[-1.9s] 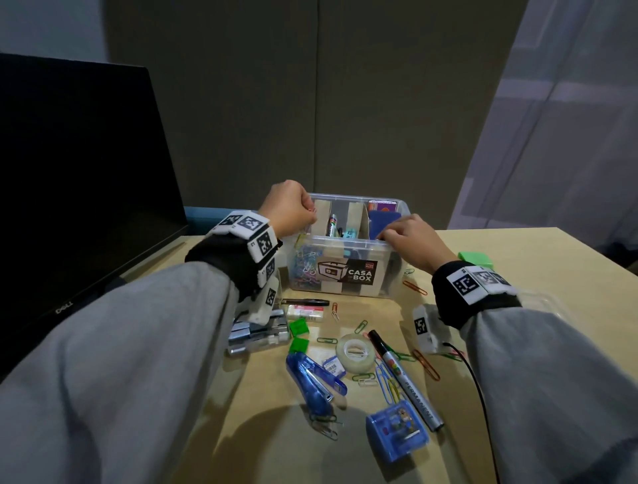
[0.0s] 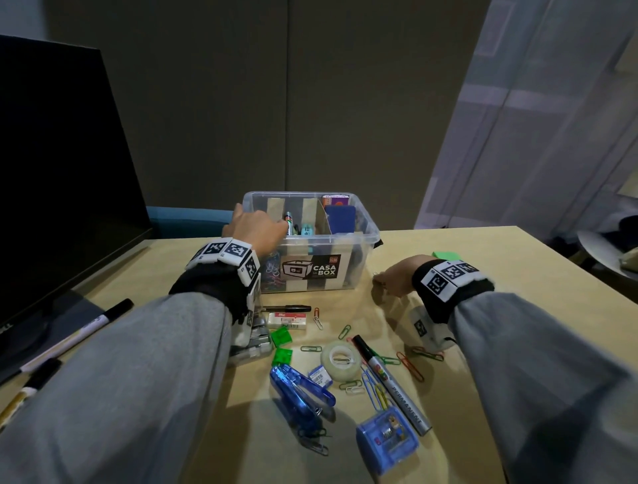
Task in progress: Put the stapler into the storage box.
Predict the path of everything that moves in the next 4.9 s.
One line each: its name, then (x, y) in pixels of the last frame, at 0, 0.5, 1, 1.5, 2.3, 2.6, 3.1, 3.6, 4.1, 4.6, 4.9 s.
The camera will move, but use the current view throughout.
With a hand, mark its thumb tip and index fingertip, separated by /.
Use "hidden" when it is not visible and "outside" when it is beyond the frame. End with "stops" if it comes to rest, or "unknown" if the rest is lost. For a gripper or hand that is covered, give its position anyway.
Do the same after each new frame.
bunch of mixed-color paper clips: hidden (337, 326) (338, 326) (340, 326) (321, 341) (322, 335) (324, 324) (326, 305) (283, 201) hidden hidden
left hand: (281, 223)/(268, 240) (282, 221)/(269, 244) (282, 223)/(269, 241) (276, 223)/(264, 237) (274, 223)/(260, 241) (274, 220)/(261, 240) (274, 221)/(262, 240) (267, 220)/(253, 200) (264, 244)/(250, 206) (262, 243)/(255, 209) (263, 244)/(257, 210)
right hand: (383, 298)/(384, 292) (399, 297)/(390, 288) (382, 318)/(358, 318) (365, 320)/(351, 307) (298, 349)/(310, 299) (307, 349)/(309, 321) (332, 332)/(325, 324) (331, 320)/(327, 310) (280, 219)/(279, 211) (308, 251)/(307, 251) (365, 327)/(362, 320)

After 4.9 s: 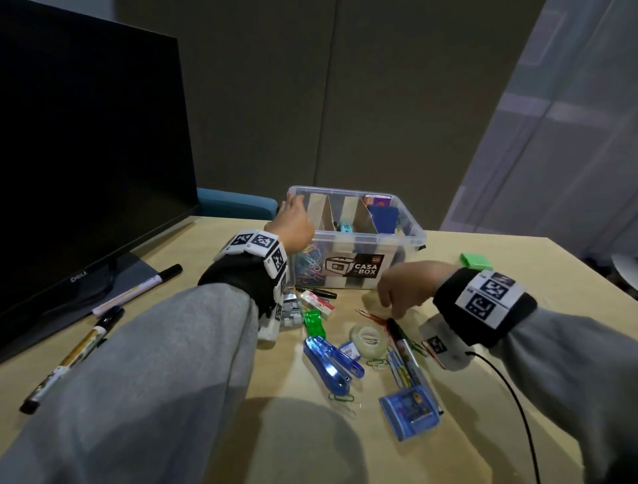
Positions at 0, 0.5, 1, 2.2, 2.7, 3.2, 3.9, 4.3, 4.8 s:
silver marker with black cap: (414, 365) (418, 375) (408, 351) hidden hidden hidden hidden hidden hidden
clear tape roll: (369, 339) (369, 339) (369, 339) (369, 339) (343, 329) (320, 330) stops
bunch of green and orange paper clips: (372, 317) (372, 317) (372, 317) (372, 317) (372, 317) (372, 317) (372, 317) (388, 342) (382, 332)
left hand: (304, 226)/(300, 194) (304, 223)/(302, 198) (305, 223)/(303, 199) (306, 222)/(306, 202) (305, 222)/(306, 206) (304, 222)/(307, 208) (304, 222)/(308, 212) (305, 221)/(310, 217) (305, 221)/(312, 221)
right hand: (394, 313)/(390, 307) (381, 329)/(409, 342) (375, 329)/(388, 326) (364, 285)/(365, 279) (348, 351)/(336, 314) (335, 308)/(327, 299) (356, 348)/(353, 331) (393, 372)/(391, 338) (388, 348)/(378, 319)

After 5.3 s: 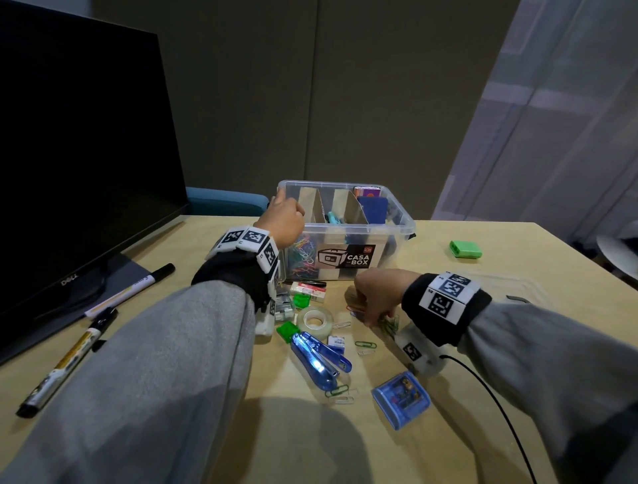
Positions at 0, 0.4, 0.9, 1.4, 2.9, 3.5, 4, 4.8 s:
bunch of green and orange paper clips: (365, 317) (363, 315) (358, 231) (303, 205) hidden hidden hidden hidden
bunch of colored paper clips: hidden hidden hidden hidden (382, 331) (382, 331) (366, 319) (374, 316)
left hand: (297, 213)/(303, 213) (296, 213)/(304, 215) (296, 215)/(301, 204) (297, 217)/(290, 187) (296, 214)/(297, 199) (295, 212)/(300, 204) stops
right hand: (366, 322)/(367, 308) (361, 318)/(358, 305) (354, 233)/(354, 231) (300, 198)/(306, 200) (454, 352)/(458, 319) (401, 372)/(401, 331) (359, 312)/(362, 300) (370, 328)/(367, 305)

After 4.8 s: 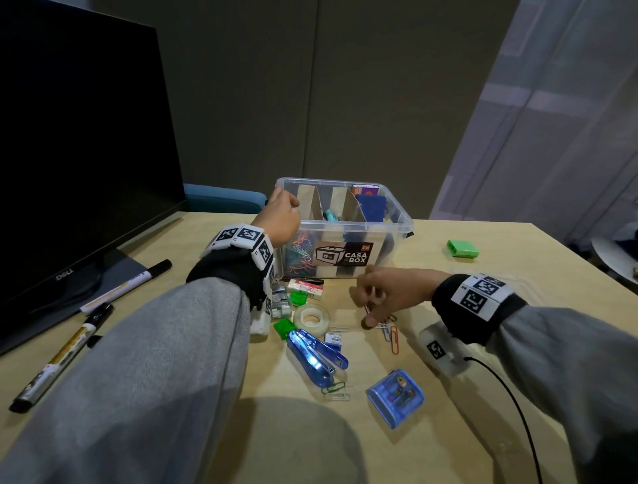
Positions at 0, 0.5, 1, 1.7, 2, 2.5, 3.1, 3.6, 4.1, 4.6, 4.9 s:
bunch of colored paper clips: (371, 313) (368, 320) (363, 312) (337, 198) (299, 206) hidden hidden hidden hidden hidden hidden
bunch of blue and red paper clips: (390, 335) (390, 335) (390, 335) (390, 335) (390, 335) (388, 336) (392, 335) (392, 328) (391, 320) (304, 208) hidden
left hand: (294, 210)/(300, 206) (294, 210)/(301, 207) (294, 211)/(301, 208) (294, 211)/(294, 193) (294, 210)/(287, 185) (294, 211)/(291, 190) (294, 211)/(292, 192) stops
right hand: (366, 325)/(364, 302) (364, 326)/(371, 313) (363, 316)/(366, 309) (331, 185)/(333, 192) (299, 203)/(307, 204) (380, 331)/(411, 326) (383, 330)/(396, 331) (372, 330)/(382, 324) (380, 308)/(391, 315) (303, 197)/(312, 207) (322, 218)/(329, 221)

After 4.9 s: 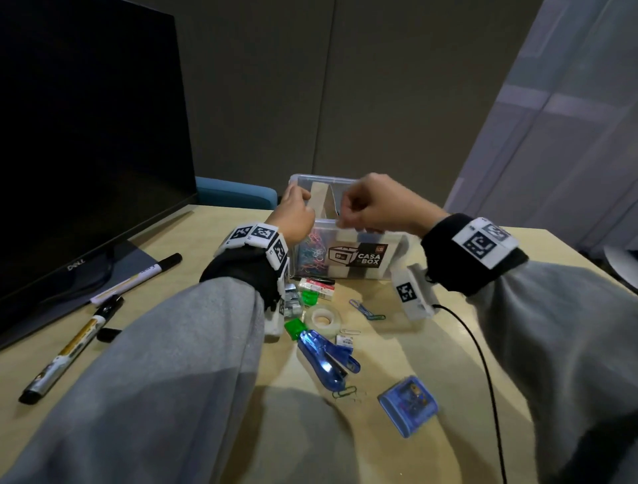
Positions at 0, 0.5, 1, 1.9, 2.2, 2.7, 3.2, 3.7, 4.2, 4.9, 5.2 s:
bunch of blue and green paper clips: (366, 311) (368, 312) (366, 313) (367, 300) (348, 189) hidden hidden hidden hidden hidden hidden
white paper clip: (350, 332) (350, 332) (350, 332) (350, 332) (350, 332) (350, 332) (349, 333) (353, 307) (318, 207) hidden hidden
left hand: (310, 207)/(310, 193) (309, 208)/(311, 195) (309, 208)/(314, 198) (309, 207)/(314, 199) (309, 210)/(311, 193) (309, 207)/(310, 193) (310, 208)/(312, 194) (309, 208)/(311, 195) (309, 208)/(311, 195) (322, 278)/(340, 262) (301, 345)/(318, 322)
right hand: (338, 218)/(345, 222) (382, 323)/(346, 299) (377, 315)/(373, 309) (372, 316)/(380, 312) (338, 202)/(343, 206) (318, 213)/(326, 213) (352, 337)/(355, 326) (354, 305)/(361, 305) (321, 199)/(323, 208) (314, 368)/(355, 340) (315, 374)/(345, 344)

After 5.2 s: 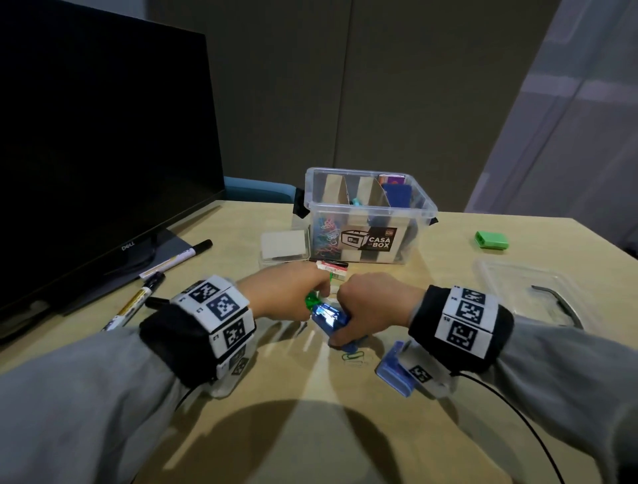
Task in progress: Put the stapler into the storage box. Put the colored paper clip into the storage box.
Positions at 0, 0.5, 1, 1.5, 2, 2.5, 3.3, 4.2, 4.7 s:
blue stapler: (332, 322) (333, 322) (394, 283) (387, 297) stops
pale pink paper clip: (356, 364) (356, 364) (356, 364) (359, 362) (362, 356) (358, 248) hidden hidden hidden
green paper clip: (353, 355) (353, 355) (353, 355) (353, 355) (353, 355) (353, 355) (353, 355) (346, 336) (338, 189)
left hand: (313, 312)/(329, 294) (319, 320)/(327, 301) (331, 314)/(339, 298) (368, 365)/(359, 342) (361, 355)/(355, 351) (359, 248)/(359, 243) (359, 220)/(351, 221) (348, 333)/(346, 330) (340, 187)/(337, 184)
right hand: (326, 338)/(354, 316) (332, 342)/(352, 317) (388, 295)/(416, 284) (379, 312)/(399, 290) (379, 313)/(393, 287) (372, 262)/(388, 254) (362, 197)/(369, 193) (363, 194)/(371, 211) (363, 198)/(370, 208)

